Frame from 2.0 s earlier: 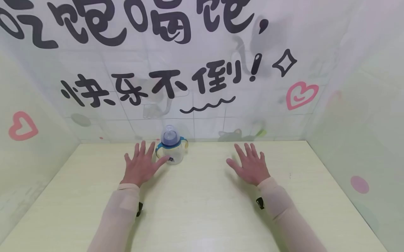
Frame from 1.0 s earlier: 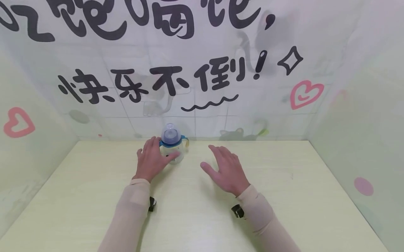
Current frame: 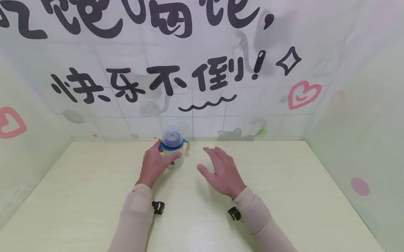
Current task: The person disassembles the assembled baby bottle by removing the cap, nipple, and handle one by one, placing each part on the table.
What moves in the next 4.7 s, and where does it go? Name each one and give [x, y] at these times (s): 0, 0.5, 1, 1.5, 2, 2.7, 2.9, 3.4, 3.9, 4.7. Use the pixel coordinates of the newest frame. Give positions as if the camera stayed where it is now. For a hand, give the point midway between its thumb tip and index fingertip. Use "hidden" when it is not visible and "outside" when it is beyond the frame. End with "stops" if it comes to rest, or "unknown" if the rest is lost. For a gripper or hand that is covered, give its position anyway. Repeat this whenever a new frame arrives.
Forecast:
clear baby bottle body: [174, 156] [180, 161] [191, 167] [194, 173] [194, 173] [192, 172] [192, 172] [191, 171] [189, 170] [188, 170]
clear dome bottle cap: [172, 136] [180, 138] [195, 147] [202, 153] [203, 153] [207, 149] [213, 146] [223, 143] [222, 151] [218, 163]
nipple with dark blue collar: [172, 140] [180, 143] [195, 151] [201, 157] [202, 158] [198, 157] [198, 156] [196, 154] stops
blue handle ring with yellow grips: [173, 146] [181, 149] [194, 158] [198, 163] [199, 164] [196, 163] [196, 162] [195, 161] [193, 160] [191, 160]
left hand: [168, 147] [175, 150] [188, 159] [194, 167] [195, 168] [192, 164] [191, 164] [188, 162] stops
right hand: [196, 157] [195, 156] [197, 150] [199, 150] [199, 152] [203, 149] [208, 145] [216, 142] [214, 148] [208, 161]

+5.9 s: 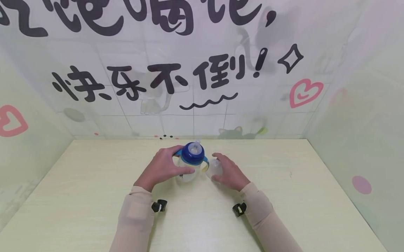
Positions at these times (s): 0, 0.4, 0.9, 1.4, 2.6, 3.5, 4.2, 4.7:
clear baby bottle body: [189, 168] [190, 168] [193, 170] [195, 171] stops
nipple with dark blue collar: [193, 152] [194, 152] [198, 153] [204, 155] stops
blue handle ring with yellow grips: [192, 158] [193, 158] [197, 159] [200, 161] stops
left hand: [186, 160] [187, 160] [192, 161] [195, 164] stops
right hand: [207, 166] [207, 164] [207, 144] [200, 149] stops

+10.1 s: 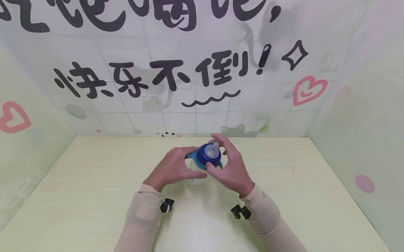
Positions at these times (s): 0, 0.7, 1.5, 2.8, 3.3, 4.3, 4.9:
nipple with dark blue collar: [210, 153] [212, 156] [211, 155] [212, 153] [219, 150] [237, 143] [236, 149]
right hand: [203, 148] [204, 146] [203, 147] [206, 146] [213, 142] [231, 135] [229, 140]

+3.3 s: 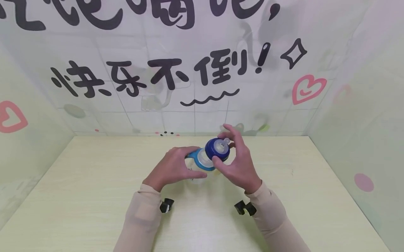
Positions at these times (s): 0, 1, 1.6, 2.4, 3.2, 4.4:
nipple with dark blue collar: [218, 149] [236, 143] [236, 148] [232, 155] [232, 160] [231, 162]
right hand: [212, 141] [230, 134] [228, 139] [225, 148] [223, 153] [223, 149]

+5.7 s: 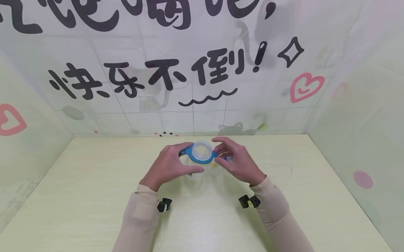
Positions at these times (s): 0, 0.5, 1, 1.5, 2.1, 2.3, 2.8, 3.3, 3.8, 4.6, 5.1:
blue handle ring with yellow grips: [201, 153] [201, 153] [203, 151] [204, 150] [212, 145] [216, 142] [230, 131] [233, 131] [231, 137] [232, 142] [231, 145]
right hand: [207, 150] [208, 150] [210, 148] [212, 147] [221, 142] [226, 139] [240, 132] [241, 132] [239, 137] [238, 142] [237, 145]

